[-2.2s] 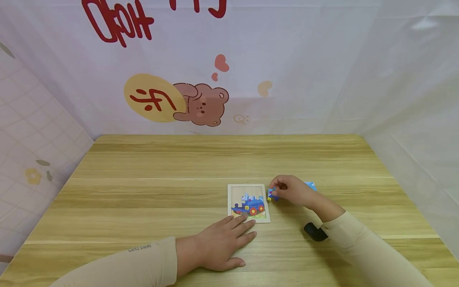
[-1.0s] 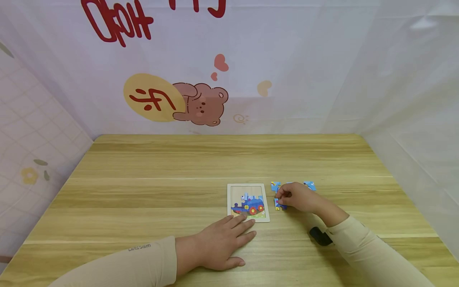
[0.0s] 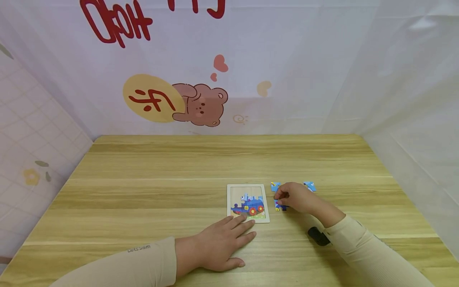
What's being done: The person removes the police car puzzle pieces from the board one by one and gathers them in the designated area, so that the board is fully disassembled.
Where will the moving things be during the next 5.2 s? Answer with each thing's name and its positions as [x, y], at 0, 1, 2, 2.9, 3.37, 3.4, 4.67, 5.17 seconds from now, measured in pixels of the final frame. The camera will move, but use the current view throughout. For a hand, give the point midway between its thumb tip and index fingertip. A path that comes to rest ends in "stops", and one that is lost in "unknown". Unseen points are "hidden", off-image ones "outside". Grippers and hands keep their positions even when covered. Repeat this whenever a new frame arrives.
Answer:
blue puzzle piece with yellow badge: [246, 203] [246, 203] [246, 202] [246, 201] [252, 194] [253, 194] [293, 195] [297, 203]
right hand: [277, 204] [253, 194] [247, 199] [246, 196] [253, 189] [254, 188] [294, 190] [296, 197]

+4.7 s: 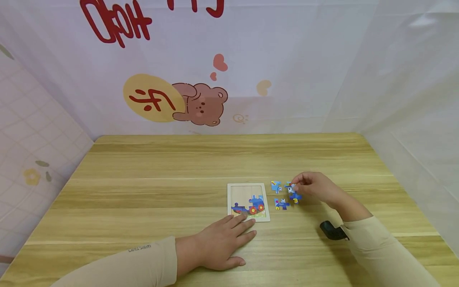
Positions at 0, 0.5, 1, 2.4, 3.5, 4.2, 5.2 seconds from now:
blue puzzle piece with yellow badge: [293, 194] [298, 202] stops
right hand: [294, 188] [296, 196] [296, 199] [297, 199] [280, 191] [259, 198] [257, 201]

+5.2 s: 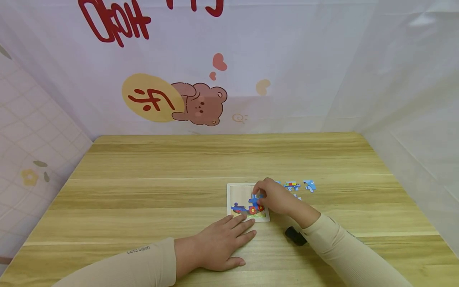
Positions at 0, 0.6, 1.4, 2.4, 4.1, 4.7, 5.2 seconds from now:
blue puzzle piece with car rear: [255, 200] [255, 200] [256, 200] [292, 186] [317, 203] stops
right hand: [257, 201] [256, 199] [258, 201] [293, 186] [316, 202] stops

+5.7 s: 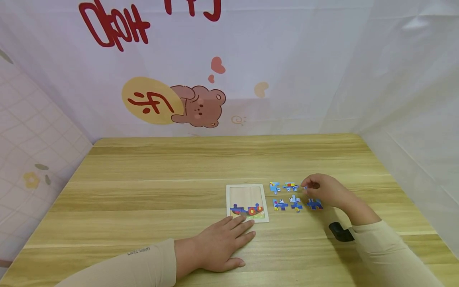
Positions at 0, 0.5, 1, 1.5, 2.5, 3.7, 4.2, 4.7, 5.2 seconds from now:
yellow-blue corner puzzle piece: [236, 211] [236, 211] [236, 211] [236, 211] [235, 212] [238, 207] [261, 201] [276, 213] [282, 221]
right hand: [304, 192] [280, 190] [259, 194] [244, 202] [237, 210] [239, 204] [262, 199] [277, 208] [283, 216]

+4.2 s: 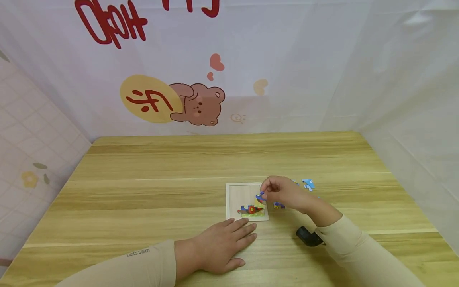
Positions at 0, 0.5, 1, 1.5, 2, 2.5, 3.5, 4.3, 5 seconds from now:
yellow-blue corner puzzle piece: [261, 199] [276, 211] [282, 220] [283, 221] stops
right hand: [262, 198] [277, 207] [283, 215] [284, 217] [284, 218] [283, 219] [281, 215] [255, 205] [246, 212]

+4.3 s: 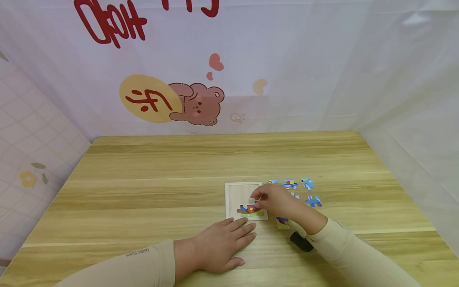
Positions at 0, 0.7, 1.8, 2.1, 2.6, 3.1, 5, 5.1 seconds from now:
green-edged car puzzle piece: [245, 210] [243, 211] [244, 211] [246, 209] [271, 204] [291, 209] [301, 223] [301, 223]
right hand: [255, 205] [246, 211] [245, 210] [247, 207] [271, 202] [291, 207] [300, 222] [300, 222]

